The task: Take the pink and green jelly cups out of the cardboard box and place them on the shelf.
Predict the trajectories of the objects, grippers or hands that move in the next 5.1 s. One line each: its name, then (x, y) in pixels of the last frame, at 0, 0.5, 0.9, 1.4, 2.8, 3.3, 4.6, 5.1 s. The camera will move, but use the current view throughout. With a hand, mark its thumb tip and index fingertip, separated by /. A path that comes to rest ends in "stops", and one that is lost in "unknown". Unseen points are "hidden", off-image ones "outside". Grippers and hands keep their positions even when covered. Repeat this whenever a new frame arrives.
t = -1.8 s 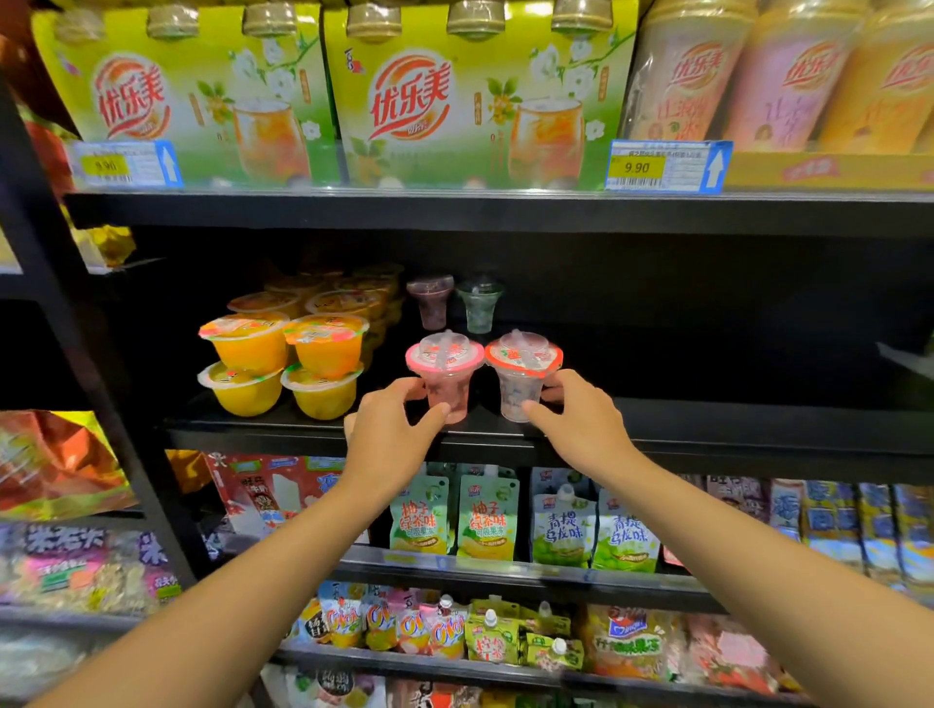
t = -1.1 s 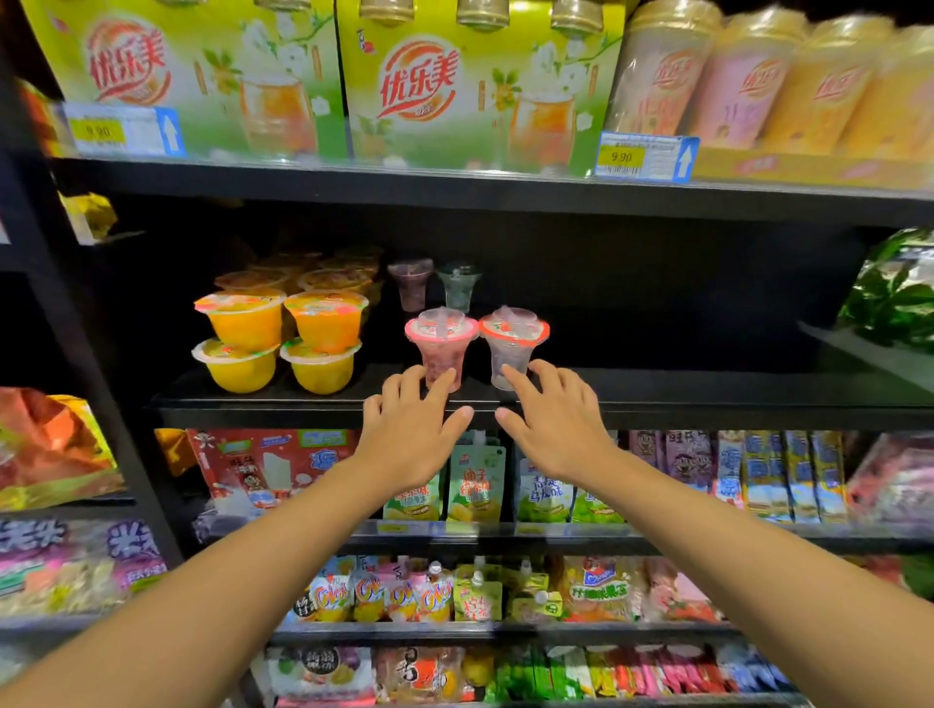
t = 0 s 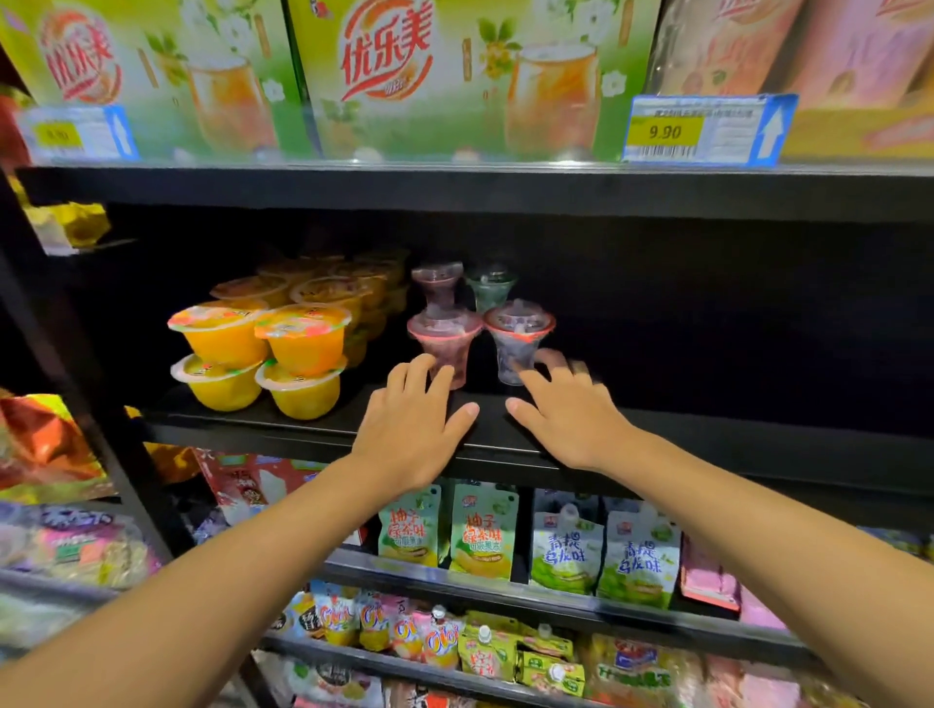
pink jelly cup with pink rim: (445, 343) (447, 332) (446, 322) (429, 308) (418, 312) stops
clear jelly cup with red rim: (518, 340) (513, 331) (509, 321) (488, 311) stops
left hand: (469, 401)/(446, 361) (478, 388)/(449, 374) (474, 366)/(456, 327) (458, 348)/(439, 314) (387, 451)/(388, 391) (277, 681)/(303, 589) outside outside
right hand: (509, 399)/(514, 366) (512, 387)/(510, 349) (508, 372)/(504, 337) (490, 356)/(483, 324) (429, 431)/(445, 374) (315, 699)/(352, 604) outside outside

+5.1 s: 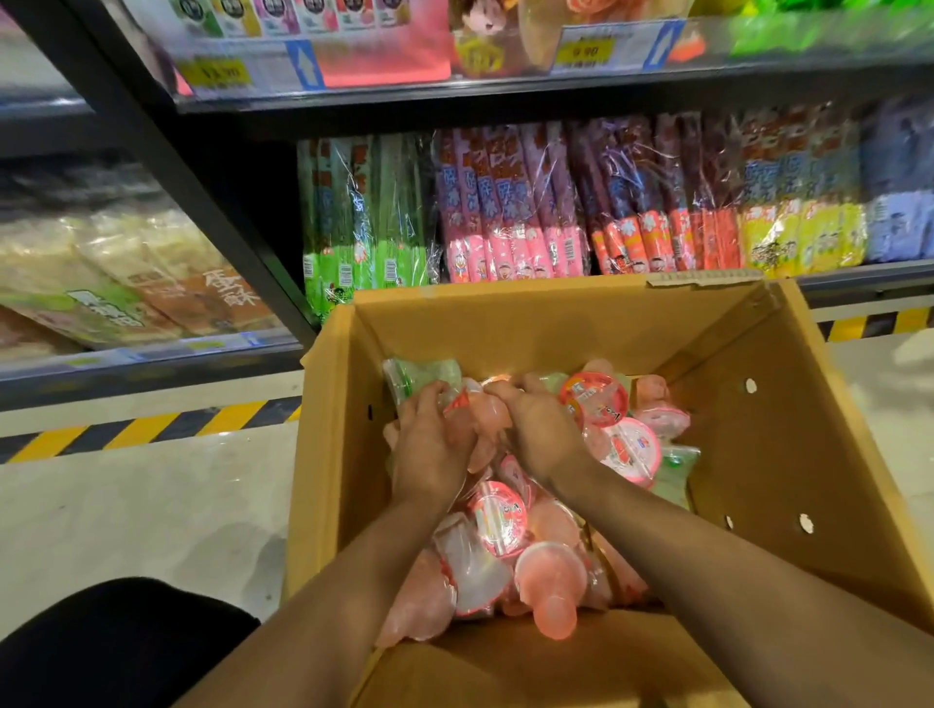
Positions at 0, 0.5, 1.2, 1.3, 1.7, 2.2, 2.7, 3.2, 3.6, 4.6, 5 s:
right hand: (505, 439)/(483, 405) (522, 420)/(500, 390) unknown

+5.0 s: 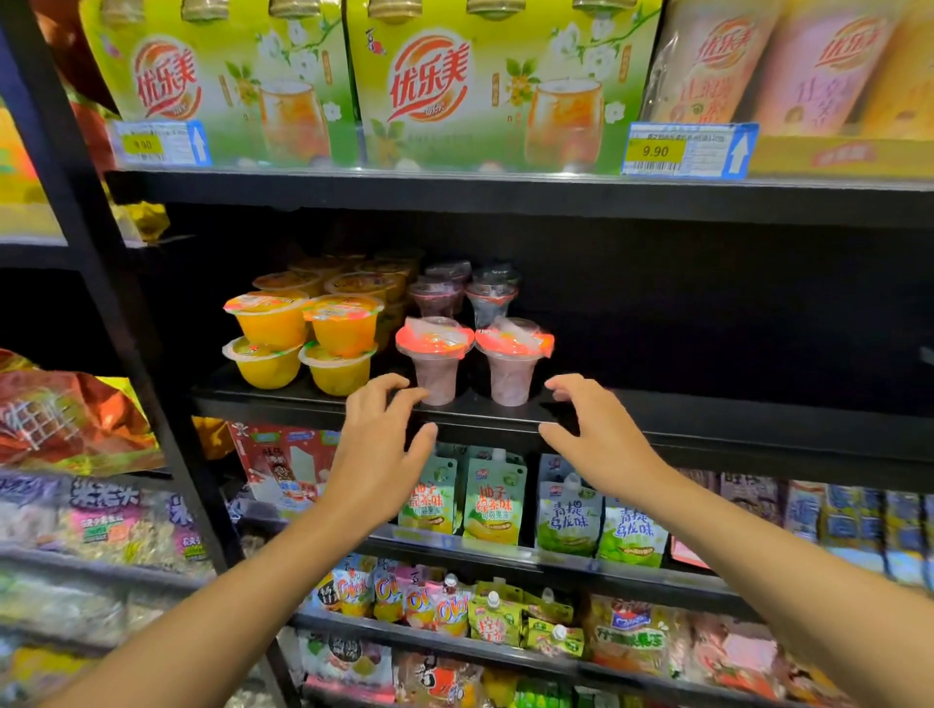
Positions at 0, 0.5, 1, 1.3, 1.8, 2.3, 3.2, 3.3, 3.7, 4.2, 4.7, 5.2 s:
pink jelly cup with red rim: (435, 359) (434, 356) (426, 341) (422, 331) (417, 321) stops
pink jelly cup with red rim: (512, 359) (513, 358) (499, 342) (489, 332) (480, 326) stops
left hand: (430, 421)/(425, 389) (458, 409)/(447, 374) (455, 383)/(440, 345) (446, 375)/(426, 340) (452, 368)/(429, 356) (453, 373)/(436, 340) (293, 595)/(313, 543) (288, 638)/(311, 583) outside outside outside outside
right hand: (542, 422)/(547, 377) (510, 420)/(505, 370) (498, 392)/(492, 350) (489, 382)/(486, 347) (479, 375)/(475, 337) (477, 377)/(478, 344) (319, 608)/(348, 553) (317, 656)/(343, 591) outside outside outside outside

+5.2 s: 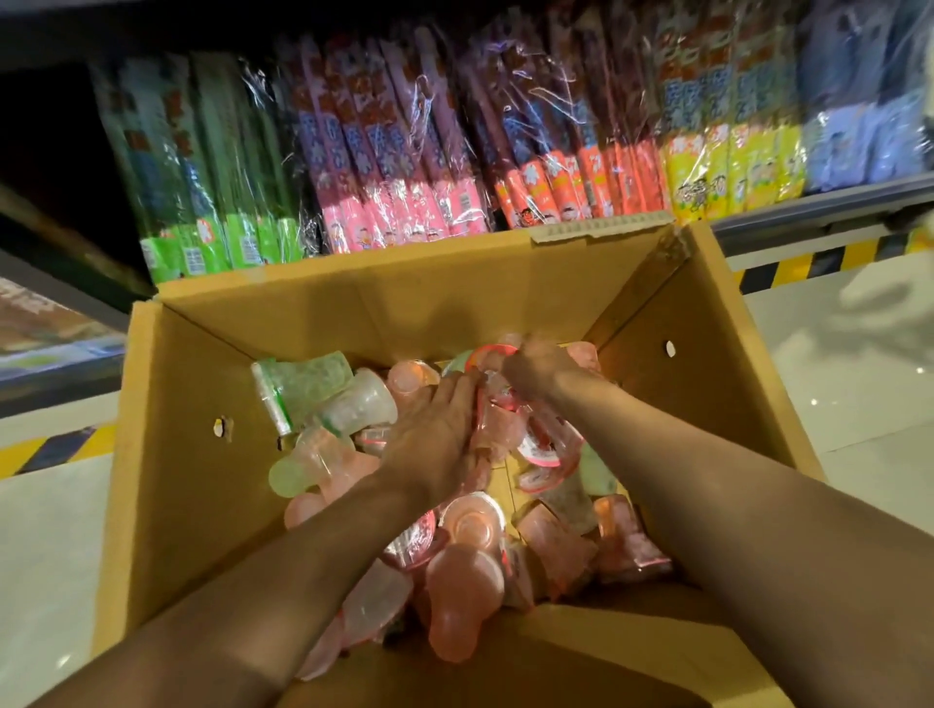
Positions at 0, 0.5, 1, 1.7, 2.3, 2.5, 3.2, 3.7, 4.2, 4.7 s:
pink jelly cup with red lid: (495, 419) (432, 364) hidden hidden hidden hidden hidden hidden hidden hidden
pink jelly cup with red lid: (498, 366) (540, 291) hidden hidden hidden hidden hidden hidden hidden hidden
left hand: (487, 444)/(479, 372) (440, 420)/(442, 289) unknown
right hand: (472, 356)/(499, 369) (537, 220)/(521, 226) unknown

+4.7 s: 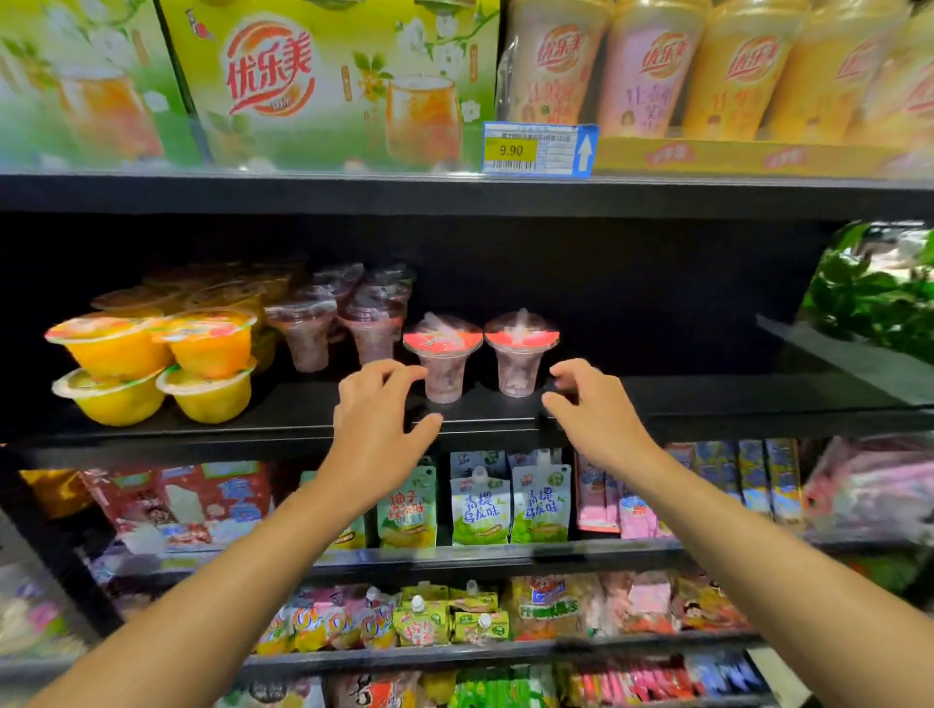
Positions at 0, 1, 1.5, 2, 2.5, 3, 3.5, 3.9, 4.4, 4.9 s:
pink jelly cup with red lid: (442, 356) (446, 344) (452, 330) (451, 320) (448, 308) (445, 296) stops
pink jelly cup with red lid: (520, 352) (519, 344) (518, 328) (513, 318) (505, 307) (499, 295) stops
left hand: (433, 412)/(421, 368) (469, 394)/(454, 354) (477, 380)/(455, 356) (475, 362)/(460, 324) (475, 347)/(458, 316) (473, 329)/(455, 302) (473, 323)/(453, 296) (470, 321)/(455, 295) (472, 334)/(456, 304) (369, 449)/(374, 385)
right hand: (547, 393)/(550, 368) (515, 402)/(517, 356) (510, 377)/(515, 357) (509, 367)/(505, 330) (501, 350)/(498, 318) (494, 333)/(492, 302) (488, 327)/(488, 297) (486, 325)/(486, 300) (486, 337)/(490, 303) (408, 453)/(411, 398)

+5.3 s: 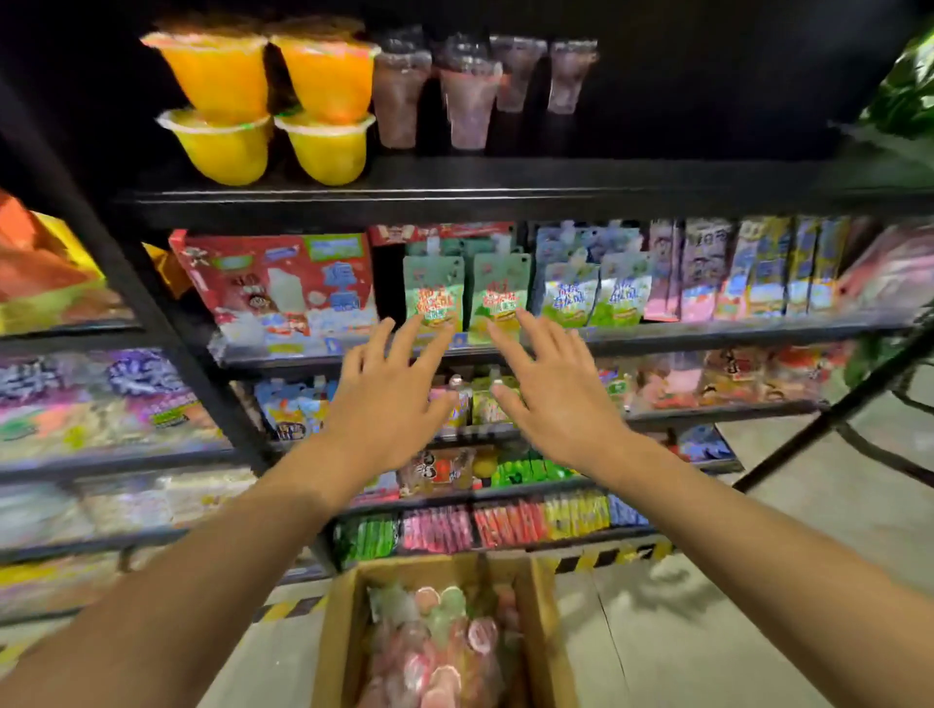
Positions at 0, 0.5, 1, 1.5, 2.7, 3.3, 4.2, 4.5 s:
green jelly cup: hidden (444, 623) (444, 623) (444, 623) (443, 634) (424, 573) (437, 294) (498, 248)
green jelly cup: (452, 600) (452, 600) (452, 600) (452, 600) (454, 606) (468, 554) (542, 267) (620, 205)
left hand: (456, 383)/(446, 315) (447, 530)/(436, 482) (449, 621)/(440, 586) (444, 645)/(436, 604) (453, 654)/(435, 613) (433, 612)/(416, 551) (450, 369)/(422, 240) (512, 315)/(496, 185)
right hand: (492, 381)/(492, 320) (485, 511)/(488, 473) (486, 614)/(486, 586) (456, 624)/(458, 597) (461, 614)/(461, 592) (475, 570)/(477, 539) (534, 330)/(590, 299) (605, 279)/(639, 252)

